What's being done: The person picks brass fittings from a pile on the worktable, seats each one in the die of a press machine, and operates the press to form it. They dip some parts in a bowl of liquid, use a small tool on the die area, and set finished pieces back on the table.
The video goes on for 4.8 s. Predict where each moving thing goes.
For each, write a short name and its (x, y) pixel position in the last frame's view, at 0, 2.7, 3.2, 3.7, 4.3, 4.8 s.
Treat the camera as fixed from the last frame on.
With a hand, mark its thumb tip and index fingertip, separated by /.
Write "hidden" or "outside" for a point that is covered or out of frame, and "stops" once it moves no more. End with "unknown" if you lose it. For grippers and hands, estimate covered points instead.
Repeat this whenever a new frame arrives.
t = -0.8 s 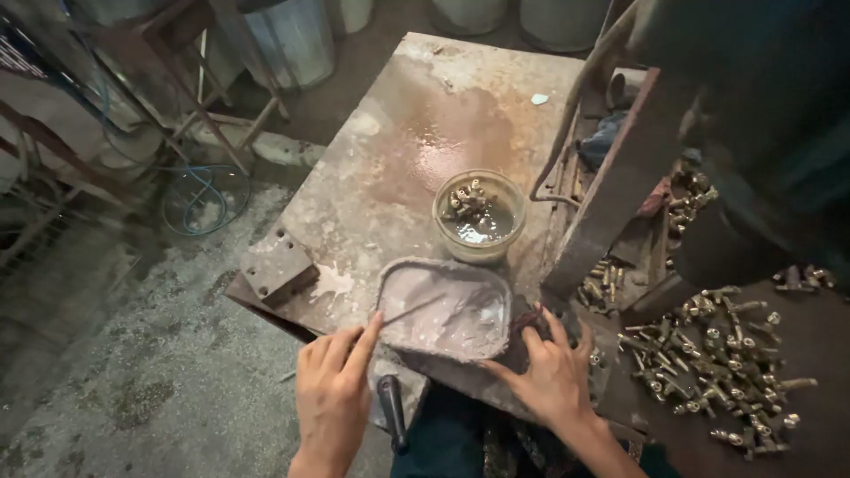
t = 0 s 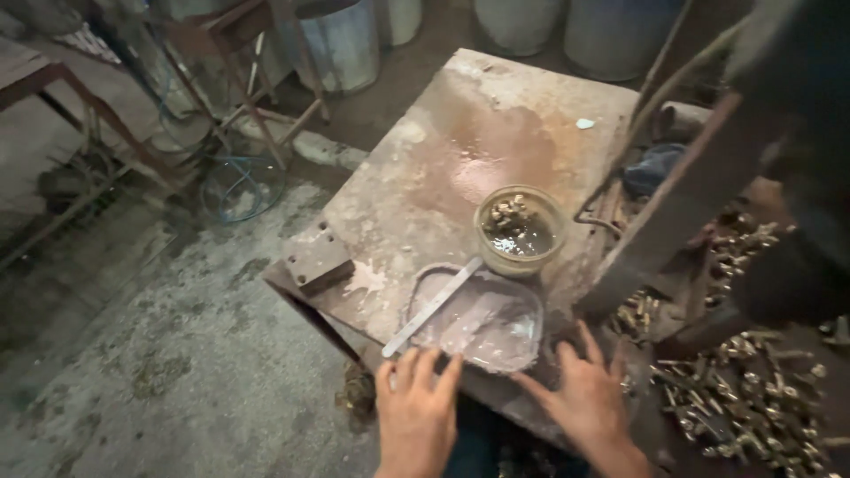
dark rag: (564, 332) (564, 332) (628, 311) (670, 355) (684, 349) (688, 338)
brass fitting: (626, 373) (626, 373) (620, 358) (614, 343) (639, 326) (641, 307)
right hand: (519, 376)/(562, 347) (697, 318)/(690, 298) (633, 345)/(632, 317) (629, 369)/(634, 347) (649, 355)/(639, 337) (649, 328)/(639, 314)

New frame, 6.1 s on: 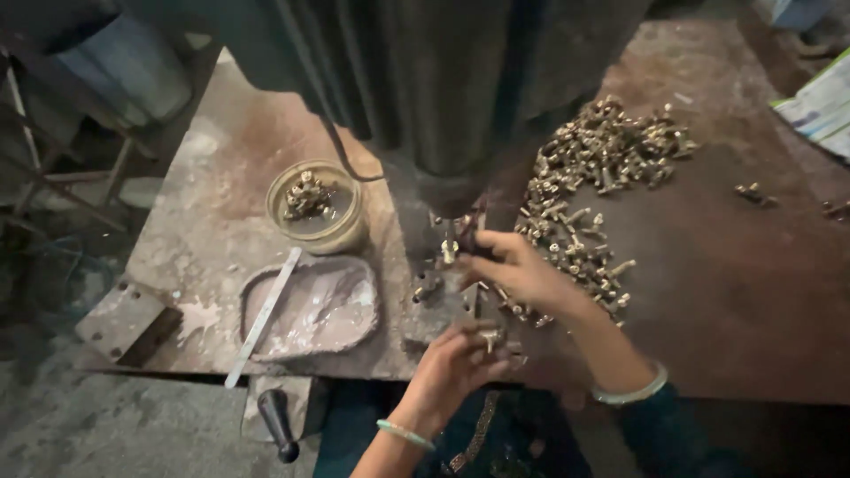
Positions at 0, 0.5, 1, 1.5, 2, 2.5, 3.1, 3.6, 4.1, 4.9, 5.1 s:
dark rag: (471, 239) (466, 245) (468, 240) (477, 240) (485, 245) (487, 252) (489, 253) (475, 257) (480, 254) (485, 261) (489, 259)
brass fitting: (449, 248) (446, 254) (447, 252) (453, 249) (461, 254) (464, 259) (467, 260) (452, 264) (457, 262) (459, 267) (463, 265)
brass fitting: (489, 340) (448, 318) (433, 320) stops
left hand: (473, 336)/(489, 323) (445, 352)/(469, 320) (497, 311)/(497, 303) (496, 323)/(491, 314) (351, 337)/(357, 324) (349, 324)/(350, 314) (357, 336)/(361, 324) (404, 359)/(399, 349) (437, 355)/(430, 341) (434, 329)/(427, 307) (426, 341)/(415, 315)
right hand: (461, 262)/(448, 256) (461, 268)/(446, 261) (462, 263)/(449, 259) (461, 262)/(449, 255) (468, 272)/(467, 269) (472, 274)/(471, 264) (470, 279)/(466, 266) (455, 277)/(449, 267) (460, 277)/(452, 266) (466, 281)/(461, 269) (466, 279)/(461, 268)

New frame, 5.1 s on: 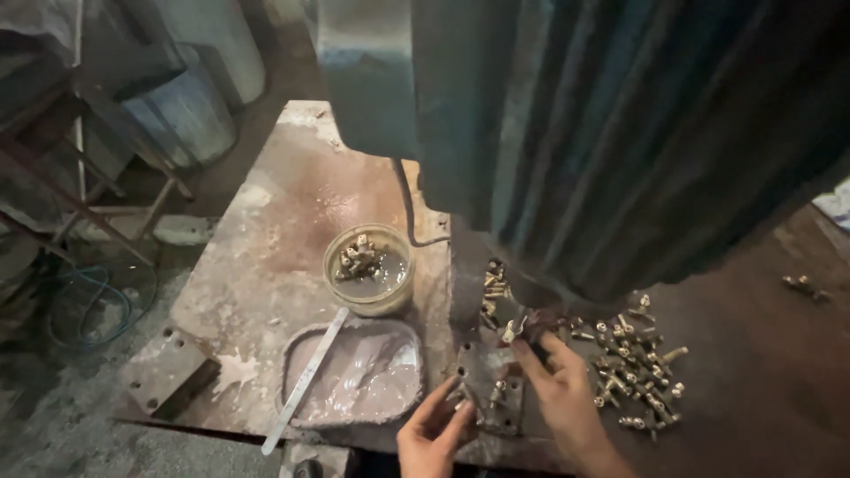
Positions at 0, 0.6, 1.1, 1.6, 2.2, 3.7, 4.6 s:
dark rag: (538, 328) (530, 331) (523, 400) (527, 377) (533, 321) (534, 312) (533, 326)
brass fitting: (497, 393) (497, 393) (495, 401) (502, 377) (505, 328) (512, 322) (511, 337)
left hand: (469, 410)/(456, 380) (485, 363)/(468, 322) (473, 387)/(471, 369) (505, 392)/(492, 360) (559, 407)/(562, 382) (555, 389)/(553, 378) (403, 392)/(401, 382)
right hand: (516, 348)/(509, 335) (519, 353)/(512, 334) (517, 419)/(518, 399) (514, 395)/(513, 362) (510, 345)/(503, 336) (525, 339)/(508, 325) (520, 351)/(507, 342)

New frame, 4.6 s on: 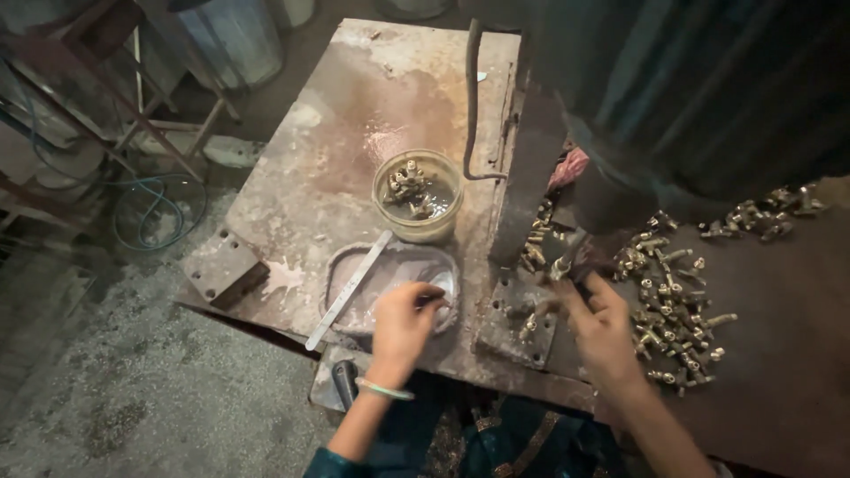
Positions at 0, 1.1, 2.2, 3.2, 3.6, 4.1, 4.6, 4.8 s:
dark rag: (584, 263) (588, 273) (588, 271) (585, 290) (591, 296) (555, 329) (587, 298) (605, 285)
brass fitting: (559, 268) (560, 270) (566, 255) (561, 289) (569, 297) hidden hidden hidden
brass fitting: (529, 324) (529, 324) (529, 324) (529, 324) (529, 324) (546, 308) (563, 291) (579, 273)
left hand: (438, 304)/(438, 294) (513, 321)/(522, 301) (537, 264)/(522, 232) (526, 274)/(522, 232) (518, 313)/(534, 282) (457, 230)/(453, 208) (563, 307)/(551, 278) (555, 290)/(536, 264)
right hand: (565, 284)/(553, 274) (565, 283)/(557, 270) (568, 289)/(562, 271) (571, 301)/(564, 282) (571, 318)/(564, 301) (574, 366)/(550, 338) (564, 314)/(555, 297) (570, 299)/(563, 280)

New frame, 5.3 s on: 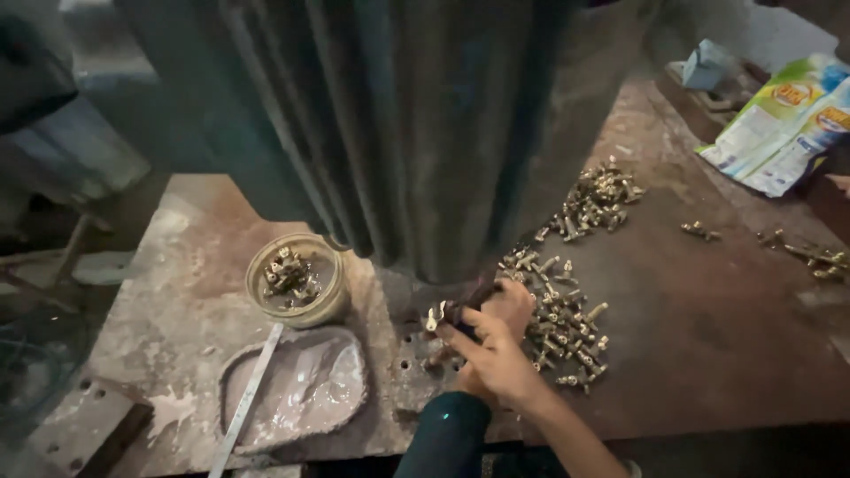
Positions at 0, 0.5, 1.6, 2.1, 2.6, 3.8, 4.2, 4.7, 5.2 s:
dark rag: (464, 307) (456, 311) (465, 311) (457, 312) (454, 312) (461, 310) (468, 333) (469, 316) (467, 393)
brass fitting: (434, 316) (432, 321) (417, 336) (397, 336) (393, 338) (404, 332) (403, 345) (397, 327) hidden
brass fitting: hidden (486, 386) (436, 381) (436, 381) (436, 381) (436, 381) (436, 381) (436, 381) (436, 407)
left hand: (524, 321)/(527, 303) (468, 425)/(480, 387) (358, 420)/(362, 393) (339, 404)/(338, 393) (409, 425)/(404, 411) (405, 416)/(391, 392) (409, 364)/(409, 336) (401, 365)/(390, 341) (411, 384)/(410, 360)
right hand: (443, 331)/(432, 320) (444, 327)/(429, 326) (450, 335)/(438, 323) (446, 337)/(438, 330) (440, 336)/(428, 328) (444, 334)/(431, 323) (459, 350)/(450, 333) (455, 344)/(445, 329) (476, 411)/(468, 391)

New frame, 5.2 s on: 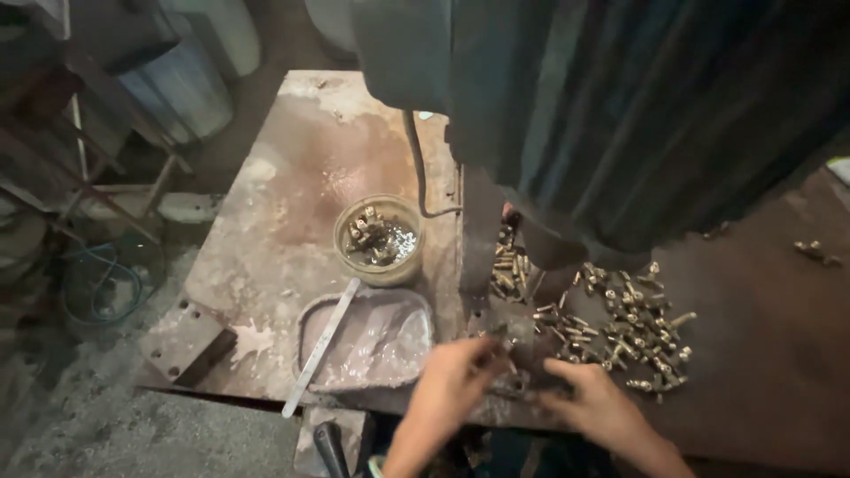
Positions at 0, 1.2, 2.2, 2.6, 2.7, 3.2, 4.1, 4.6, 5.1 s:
dark rag: (534, 366) (542, 290) (544, 284) (547, 271) (545, 271) (543, 271) (544, 282) (537, 286) (542, 277)
brass fitting: (513, 372) (511, 290) (522, 290) (524, 278) (523, 278) (516, 277) (523, 287) (514, 290) (518, 283)
brass fitting: hidden hidden hidden (523, 374) (518, 370) (493, 351) stops
left hand: (490, 344)/(492, 321) (572, 311)/(559, 303) (520, 392)/(538, 357) (529, 374)/(525, 344) (508, 363)/(503, 329) (556, 395)/(554, 371) (426, 359)/(426, 347) (470, 384)/(468, 371) (488, 337)/(479, 310)
right hand: (541, 386)/(535, 365) (517, 303)/(519, 297) (535, 295)/(516, 287) (536, 293)/(517, 283) (534, 294)/(516, 285) (527, 295)/(517, 289) (529, 304)/(521, 296) stops

